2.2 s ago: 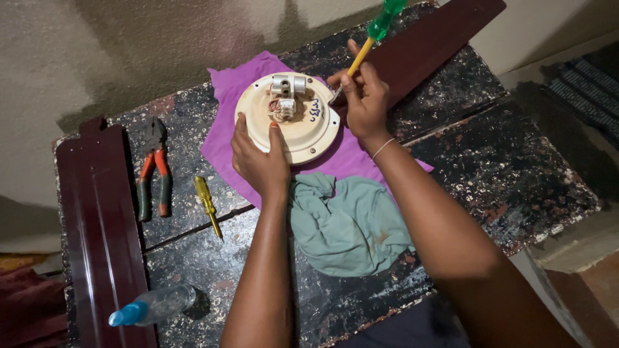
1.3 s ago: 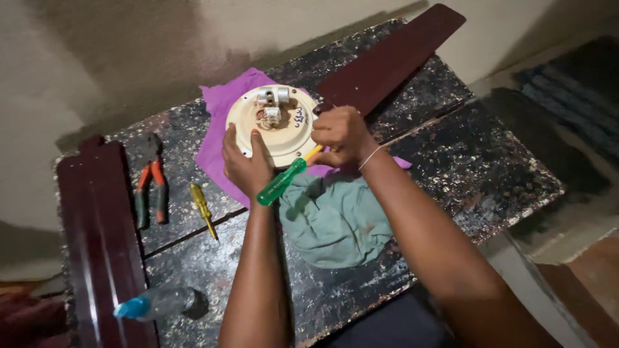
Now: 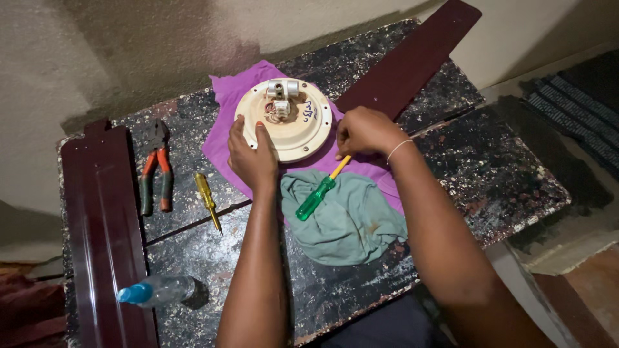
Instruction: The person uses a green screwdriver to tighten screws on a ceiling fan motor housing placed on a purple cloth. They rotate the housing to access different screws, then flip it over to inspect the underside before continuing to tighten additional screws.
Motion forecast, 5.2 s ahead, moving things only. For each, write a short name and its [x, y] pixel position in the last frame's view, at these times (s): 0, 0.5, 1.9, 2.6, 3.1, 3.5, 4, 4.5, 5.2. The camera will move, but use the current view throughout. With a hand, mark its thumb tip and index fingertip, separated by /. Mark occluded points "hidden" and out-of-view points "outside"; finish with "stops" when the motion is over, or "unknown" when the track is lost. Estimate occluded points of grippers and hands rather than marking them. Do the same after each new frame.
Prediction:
cream fan motor housing: [283, 120] [271, 121] [251, 122] [279, 115] [302, 103] stops
green-handled screwdriver with yellow shaft: [333, 176] [333, 176] [333, 176] [333, 176] [333, 176] [333, 176] [333, 176] [352, 149] [349, 153]
left hand: [261, 126]/[241, 118] [260, 123]/[239, 116] [265, 118]/[238, 111] [266, 122]/[245, 117] [271, 122]/[251, 112] [273, 125]/[265, 111] [335, 145]/[331, 140] [356, 159]/[351, 155] [346, 156]/[349, 150]
right hand: [342, 157]/[346, 145] [329, 138]/[325, 133] [155, 149]/[153, 142] [400, 79]/[409, 66] [398, 95]/[433, 75] [400, 97]/[433, 81] [401, 95]/[417, 81] [420, 87]/[420, 77] [430, 87]/[426, 66]

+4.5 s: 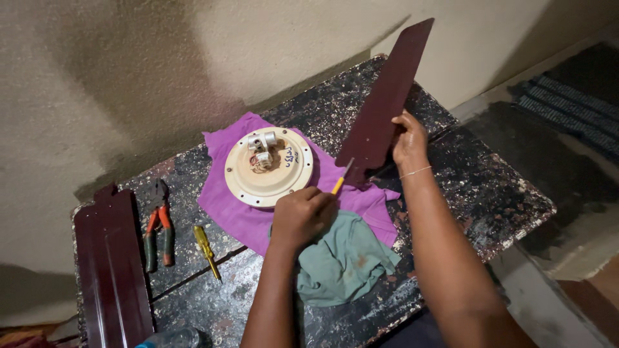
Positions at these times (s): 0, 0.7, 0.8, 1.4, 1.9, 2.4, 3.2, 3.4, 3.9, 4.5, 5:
green-handled screwdriver with yellow shaft: [335, 191] [332, 195] [332, 195] [324, 206] [308, 223] stops
maroon fan blade: [387, 102] [388, 105] [388, 104] [396, 97] [303, 164] [250, 200] outside outside [99, 342] [109, 332] [108, 325]
left hand: [336, 204]/[330, 200] [326, 201]/[329, 195] [325, 201]/[328, 195] [315, 199]/[319, 188] [254, 196]/[249, 167] [170, 260]/[181, 242] outside outside [97, 344]/[118, 311] [113, 333]/[146, 309] [131, 314]/[142, 294]
right hand: [396, 119]/[395, 109] [405, 118]/[398, 99] [406, 118]/[399, 99] [438, 116]/[411, 93] [386, 145]/[353, 137] [377, 131]/[355, 129] [353, 136]/[342, 134] [348, 138]/[338, 137] [345, 141]/[333, 139] [337, 147]/[325, 143] [300, 180]/[295, 174]

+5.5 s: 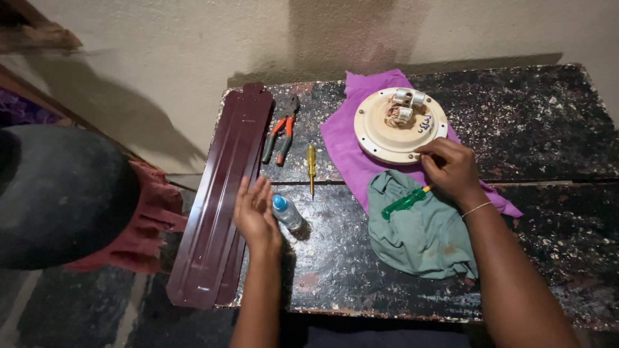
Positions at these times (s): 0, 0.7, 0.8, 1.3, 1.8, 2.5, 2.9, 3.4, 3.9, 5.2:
clear spray bottle with blue cap: [288, 214] [288, 214] [288, 214] [288, 214] [288, 214] [288, 214] [288, 214] [312, 218] [461, 187] [585, 117]
left hand: [251, 190]/[247, 177] [253, 208]/[203, 195] [253, 209]/[205, 197] [197, 212]/[182, 214] [192, 215]/[188, 224] [215, 218]/[193, 222] [246, 217]/[225, 202] [320, 210]/[290, 192] [442, 202]/[420, 155] [441, 263]/[440, 242]
right hand: [424, 155]/[420, 150] [422, 157]/[419, 152] [421, 157]/[418, 153] [421, 157]/[418, 153] [422, 157]/[418, 151] [420, 157]/[418, 153] [421, 158]/[418, 153] [412, 171]/[415, 153] [405, 180]/[417, 150] [544, 133]/[604, 120]

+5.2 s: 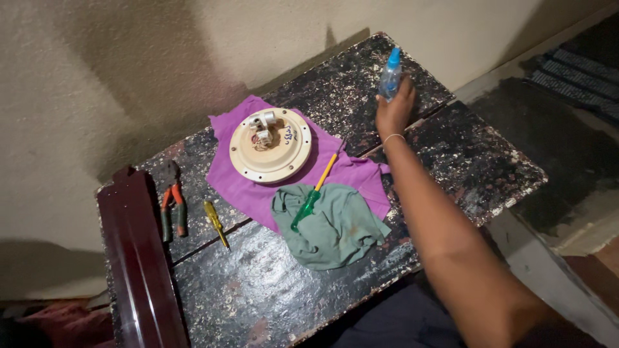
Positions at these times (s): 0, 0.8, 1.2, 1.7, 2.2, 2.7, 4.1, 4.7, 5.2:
green-handled screwdriver with yellow shaft: [317, 189] [317, 189] [317, 189] [312, 191] [324, 109] [351, 113] [321, 168] [312, 176] [316, 174]
left hand: [323, 250]/[319, 232] [275, 146]/[247, 139] [265, 147]/[250, 140] [257, 143]/[237, 132] [254, 142]/[243, 134] [259, 142]/[245, 135] stops
right hand: [378, 97]/[406, 71] [301, 146]/[297, 143] [306, 153]/[303, 151] [323, 181]/[316, 176] [318, 124]/[319, 121] [325, 123]/[328, 117] [293, 149]/[284, 138] [287, 158]/[280, 148] [289, 158]/[282, 148]

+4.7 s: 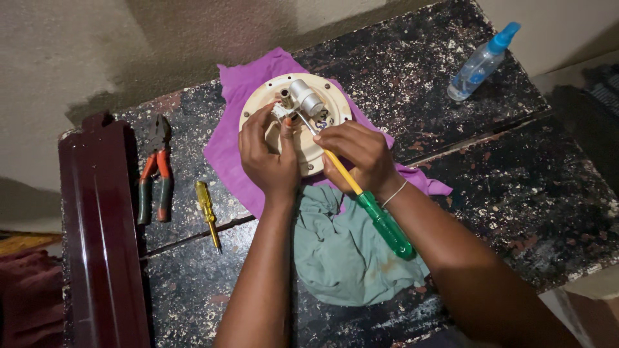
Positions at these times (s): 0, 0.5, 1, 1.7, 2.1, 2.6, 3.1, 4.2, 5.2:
cream fan motor housing: [295, 125] [296, 125] [295, 125] [297, 125] [296, 125] [300, 127] [298, 129] [298, 132] [287, 139]
green-handled screwdriver with yellow shaft: [359, 191] [364, 190] [365, 189] [365, 188] [376, 187] [416, 132] [424, 81] [418, 119] [418, 119]
left hand: [289, 119]/[273, 108] [289, 119]/[273, 108] [289, 119]/[273, 108] [290, 119]/[273, 108] [289, 120]/[273, 108] [270, 125]/[258, 109] [257, 126]/[255, 118] [257, 123]/[244, 115] [227, 121]/[236, 103]
right hand: [326, 157]/[321, 143] [328, 157]/[323, 142] [329, 157]/[322, 141] [328, 155]/[322, 140] [341, 150]/[333, 133] [389, 91]/[392, 80] [423, 97]/[431, 95] [338, 124]/[338, 110] [319, 164]/[336, 125]

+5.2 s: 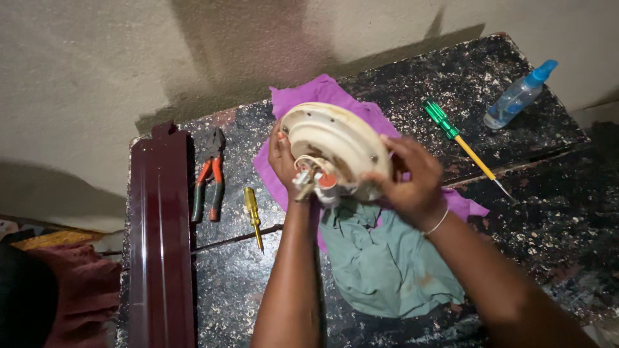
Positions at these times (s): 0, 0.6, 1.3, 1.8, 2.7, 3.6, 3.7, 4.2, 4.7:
cream fan motor housing: [335, 152] [340, 171] [360, 163] [374, 144] [358, 121] [338, 152] [327, 173] [322, 167] [352, 134]
left hand: [280, 134]/[288, 118] [298, 131]/[315, 120] [292, 141]/[335, 119] [343, 180]/[329, 118] [353, 149]/[310, 114] [271, 142]/[290, 119] [270, 145]/[284, 120] [270, 148]/[278, 118] [300, 144]/[297, 112]
right hand: [366, 175]/[384, 140] [344, 236]/[357, 164] [355, 216]/[376, 141] [393, 157]/[413, 106] [370, 151]/[411, 88] [369, 168]/[384, 142] [363, 182]/[365, 173] [351, 188]/[334, 186] [363, 158]/[387, 120]

